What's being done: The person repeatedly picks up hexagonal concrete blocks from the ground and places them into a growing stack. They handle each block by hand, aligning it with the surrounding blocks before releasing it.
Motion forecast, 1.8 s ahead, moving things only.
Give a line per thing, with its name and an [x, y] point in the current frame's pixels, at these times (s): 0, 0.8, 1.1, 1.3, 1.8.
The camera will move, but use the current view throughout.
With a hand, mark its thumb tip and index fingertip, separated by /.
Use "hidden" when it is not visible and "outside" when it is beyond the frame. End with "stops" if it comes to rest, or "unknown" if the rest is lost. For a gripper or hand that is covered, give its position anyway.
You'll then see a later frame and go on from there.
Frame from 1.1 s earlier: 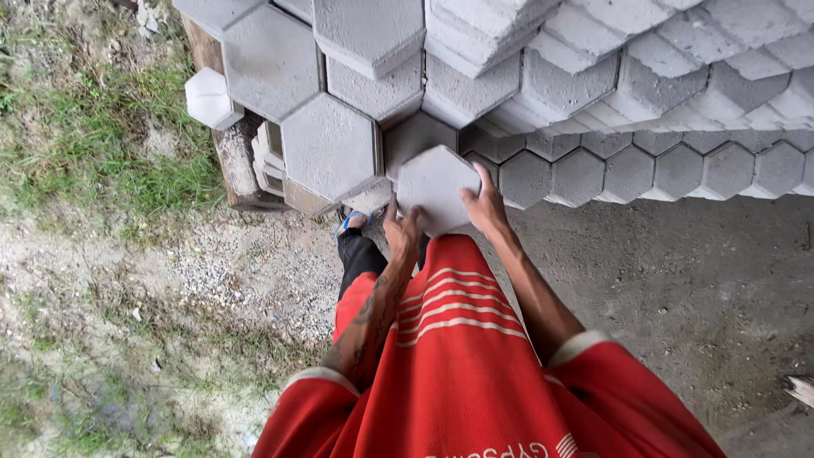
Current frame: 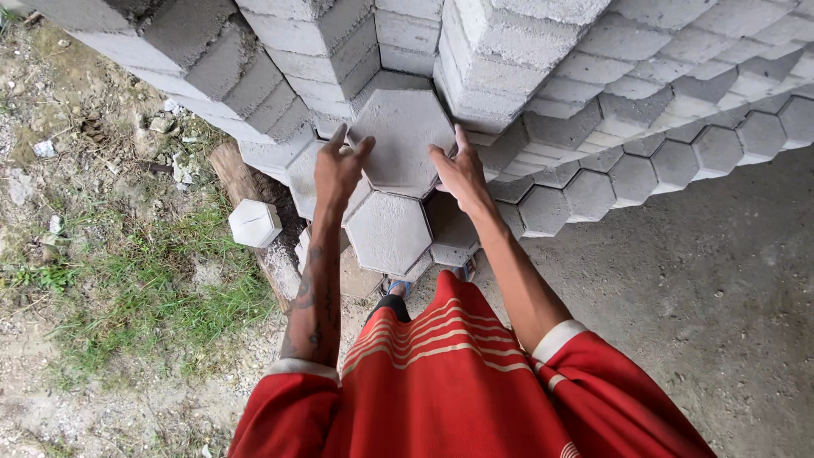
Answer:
gray hexagonal concrete block: [401, 140] [398, 108] [397, 99] [396, 101] [403, 127]
left hand: [373, 142]/[347, 127] [389, 163]/[350, 124] [388, 154]/[348, 116] [387, 154]/[347, 118] [438, 216]/[441, 201]
right hand: [431, 147]/[460, 125] [413, 166]/[447, 145] [411, 160]/[441, 139] [406, 156]/[438, 134] [502, 207]/[504, 198]

